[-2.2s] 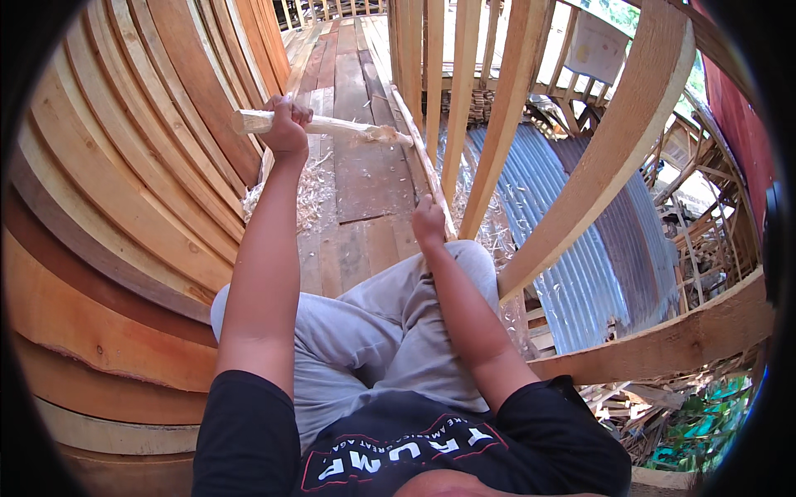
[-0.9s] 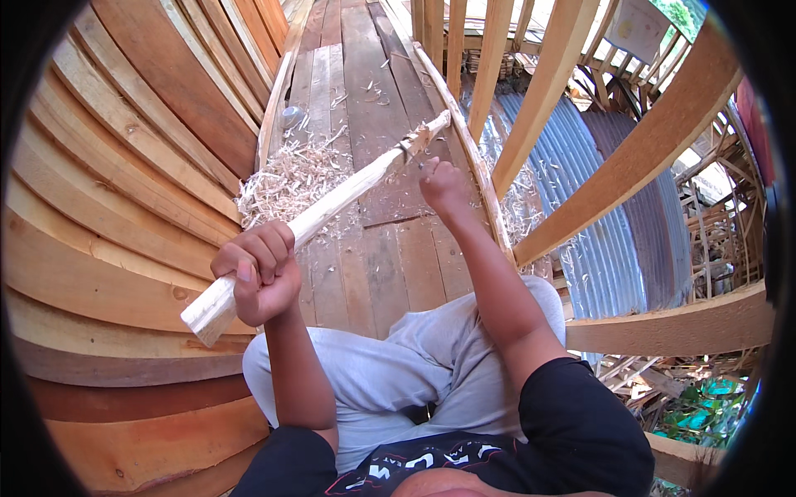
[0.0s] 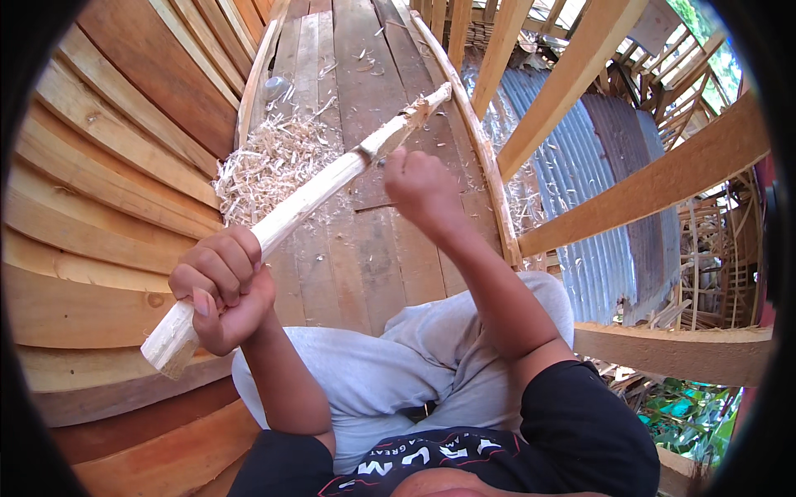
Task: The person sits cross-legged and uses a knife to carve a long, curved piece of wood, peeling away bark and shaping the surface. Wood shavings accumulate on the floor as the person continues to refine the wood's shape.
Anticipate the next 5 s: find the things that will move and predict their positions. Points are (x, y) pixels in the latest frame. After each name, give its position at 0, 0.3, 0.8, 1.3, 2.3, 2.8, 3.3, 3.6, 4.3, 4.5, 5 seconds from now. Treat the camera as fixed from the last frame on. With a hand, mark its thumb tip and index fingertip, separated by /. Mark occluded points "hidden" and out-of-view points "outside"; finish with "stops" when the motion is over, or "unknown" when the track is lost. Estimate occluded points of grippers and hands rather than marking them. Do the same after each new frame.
long pale carved wooden stick: (317, 193) (317, 194) (324, 194) (313, 197) (311, 199) (327, 193) (316, 184) (314, 191) (303, 192) (299, 191) (314, 192)
carving knife: (372, 160) (382, 155) (398, 143) (350, 167) (381, 149) (425, 123) (401, 137) (365, 150) (349, 165) (339, 170) (382, 144)
left hand: (203, 296)/(215, 302) (225, 316)/(222, 309) (228, 305)/(226, 303) (223, 304)/(225, 302) (237, 312)/(237, 308) (237, 307)/(235, 304) (198, 276)/(214, 288) (198, 277)/(218, 293) (197, 246)/(218, 272) (200, 243)/(221, 270) (214, 251)/(232, 273)
right hand: (411, 147)/(413, 170) (410, 149)/(413, 173) (417, 141)/(417, 167) (395, 151)/(403, 181) (419, 132)/(424, 160) (445, 119)/(449, 146) (423, 135)/(423, 161) (403, 142)/(405, 167) (377, 158)/(386, 190) (378, 157)/(384, 189) (403, 142)/(405, 173)

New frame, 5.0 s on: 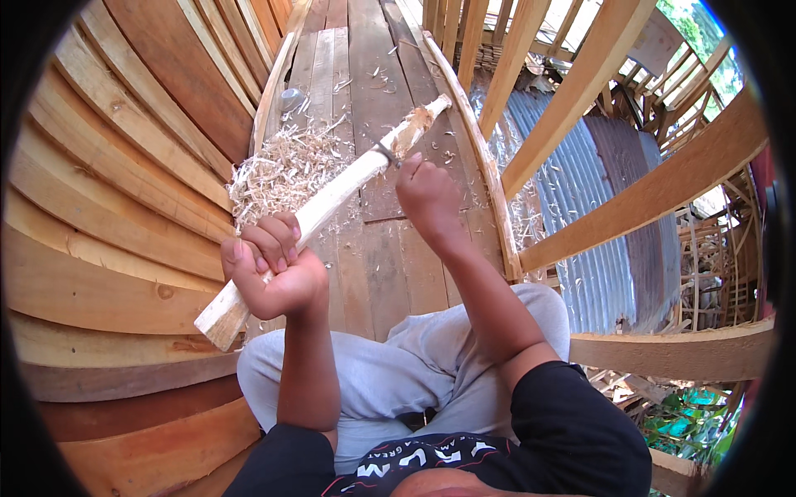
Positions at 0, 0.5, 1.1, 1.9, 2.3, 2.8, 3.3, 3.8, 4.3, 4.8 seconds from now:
long pale carved wooden stick: (333, 196) (342, 191) (354, 203) (348, 193) (350, 198) (342, 197) (342, 201) (338, 202) (341, 193) (343, 200)
carving knife: (392, 159) (419, 145) (406, 158) (420, 144) (430, 148) (399, 155) (396, 159) (416, 146) (422, 134) (405, 129)
left hand: (236, 243)/(251, 266) (248, 247)/(263, 268) (314, 267)/(305, 276) (278, 271)/(278, 276) (299, 285)/(288, 289) (285, 291)/(274, 292) (293, 300)/(278, 299) (288, 294)/(279, 292) (278, 288)/(271, 290) (277, 305)/(268, 305)
right hand: (411, 158)/(412, 187) (431, 153)/(427, 180) (434, 154)/(434, 178) (433, 149)/(430, 170) (439, 151)/(438, 169) (417, 154)/(418, 174) (430, 148)/(428, 170) (438, 142)/(440, 167) (434, 135)/(431, 154) (412, 139)/(432, 175)

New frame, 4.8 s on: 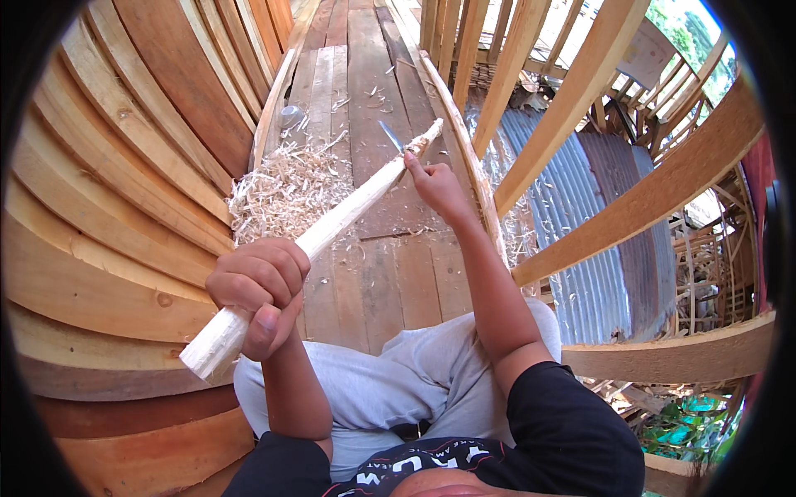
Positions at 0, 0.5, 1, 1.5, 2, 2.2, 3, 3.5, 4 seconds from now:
long pale carved wooden stick: (341, 216) (348, 218) (340, 220) (331, 218) (327, 214) (329, 218) (301, 219) (338, 229) (337, 211)
carving knife: (400, 149) (405, 156) (418, 158) (405, 154) (463, 155) (484, 160) (420, 176) (412, 186) (384, 185)
left hand: (278, 312)/(269, 313) (291, 320)/(277, 319) (278, 316)/(265, 317) (265, 309)/(253, 311) (248, 299)/(242, 303) (262, 305)/(253, 308) (201, 317)/(244, 262) (282, 311)/(275, 302) (261, 272)/(261, 279)
right hand: (406, 159)/(426, 194) (412, 157)/(433, 187) (422, 153)/(438, 187) (410, 157)/(425, 191) (470, 137)/(461, 164) (484, 145)/(465, 163) (417, 186)/(424, 184) (425, 185)/(422, 219) (408, 186)/(409, 207)

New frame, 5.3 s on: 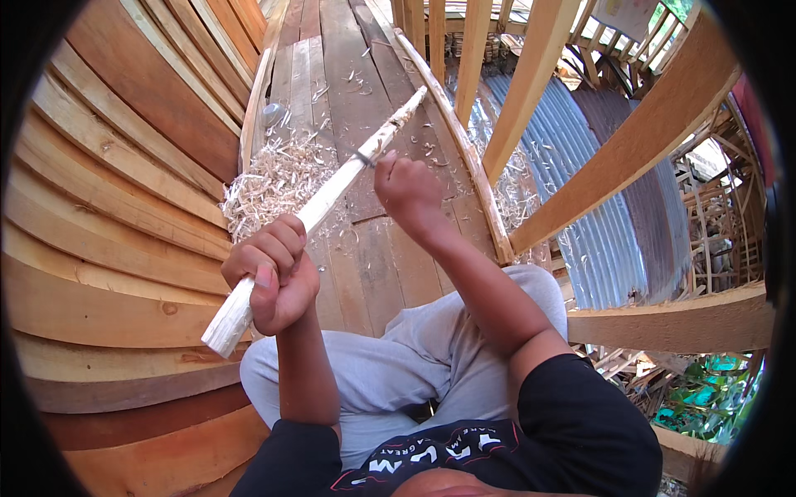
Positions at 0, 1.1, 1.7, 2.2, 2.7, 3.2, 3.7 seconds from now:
long pale carved wooden stick: (328, 195) (324, 198) (313, 188) (332, 186) (340, 186) (330, 186) (321, 190)
carving knife: (366, 162) (393, 155) (360, 166) (380, 150) (403, 143) (393, 142) (422, 115)
left hand: (264, 273)/(265, 284) (265, 287)/(265, 289) (236, 264)/(244, 272) (241, 272)/(247, 281) (232, 284)/(242, 293) (227, 290)/(240, 298) (237, 288)/(244, 296)
right hand: (385, 157)/(393, 183) (403, 150)/(403, 176) (385, 162)/(388, 188) (395, 147)/(396, 173) (409, 147)/(408, 169) (406, 151)/(408, 175) (434, 124)/(437, 152)

